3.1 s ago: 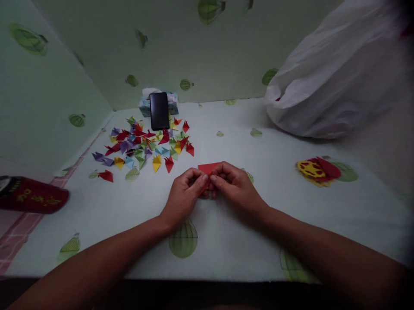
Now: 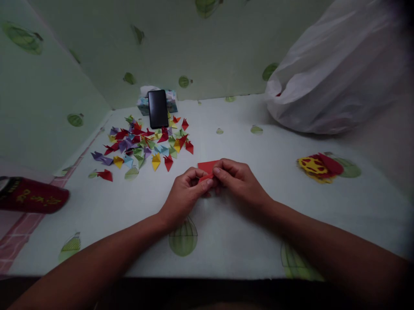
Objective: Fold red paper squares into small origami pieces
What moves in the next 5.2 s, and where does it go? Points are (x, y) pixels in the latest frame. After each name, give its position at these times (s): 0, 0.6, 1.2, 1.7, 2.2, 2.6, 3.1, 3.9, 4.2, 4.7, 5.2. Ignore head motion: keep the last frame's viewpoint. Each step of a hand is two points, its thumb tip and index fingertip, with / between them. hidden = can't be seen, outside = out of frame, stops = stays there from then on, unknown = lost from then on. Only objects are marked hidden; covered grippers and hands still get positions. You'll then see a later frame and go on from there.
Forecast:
partly folded red origami paper: (208, 177) (206, 177) (206, 181) (209, 178) (207, 182) (208, 184) (210, 186) (210, 188) (210, 189) (210, 188) (210, 186)
left hand: (216, 179)/(213, 181) (213, 178)/(210, 180) (209, 172)/(207, 178) (208, 177)/(207, 180) (207, 176)/(208, 180) (210, 174)/(208, 177) (214, 179)/(209, 180) (210, 180)/(207, 182) (209, 182)/(206, 184) (210, 181)/(207, 184) (208, 178)/(206, 180)
right hand: (211, 169)/(216, 180) (210, 171)/(214, 178) (207, 179)/(212, 180) (210, 175)/(215, 178) (210, 175)/(213, 178) (209, 175)/(213, 177) (208, 175)/(213, 179) (210, 178)/(214, 182) stops

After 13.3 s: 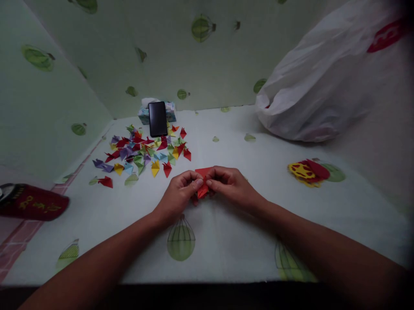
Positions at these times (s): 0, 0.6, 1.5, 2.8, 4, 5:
left hand: (206, 179)/(203, 185) (207, 179)/(204, 186) (206, 180)/(204, 179) (207, 182)/(201, 173) (207, 182)/(202, 175) (206, 179)/(202, 178)

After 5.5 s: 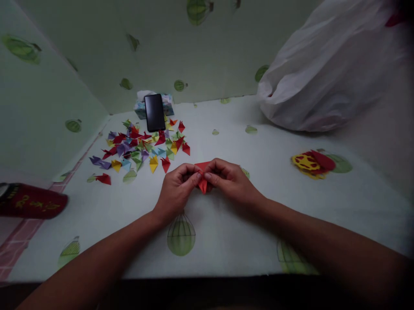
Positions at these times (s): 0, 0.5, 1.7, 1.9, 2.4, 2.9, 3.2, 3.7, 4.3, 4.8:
right hand: (202, 175)/(208, 179) (200, 178)/(208, 183) (205, 179)/(210, 183) (204, 178)/(210, 183) (204, 179)/(208, 183) (205, 180)/(209, 184) (204, 180)/(208, 183) (200, 183)/(207, 177) (201, 181)/(206, 175) (201, 178)/(206, 180)

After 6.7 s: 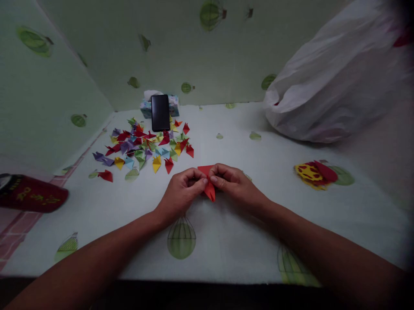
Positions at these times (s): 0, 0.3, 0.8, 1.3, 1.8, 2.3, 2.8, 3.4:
partly folded red origami paper: (210, 189) (209, 189) (209, 193) (209, 194) (211, 181) (208, 176) (203, 178) (206, 181)
left hand: (209, 180)/(206, 184) (208, 179)/(206, 180) (206, 178)/(205, 185) (208, 177)/(203, 185) (213, 179)/(206, 175) (208, 179)/(203, 174) (201, 179)/(202, 177) (207, 177)/(204, 174)

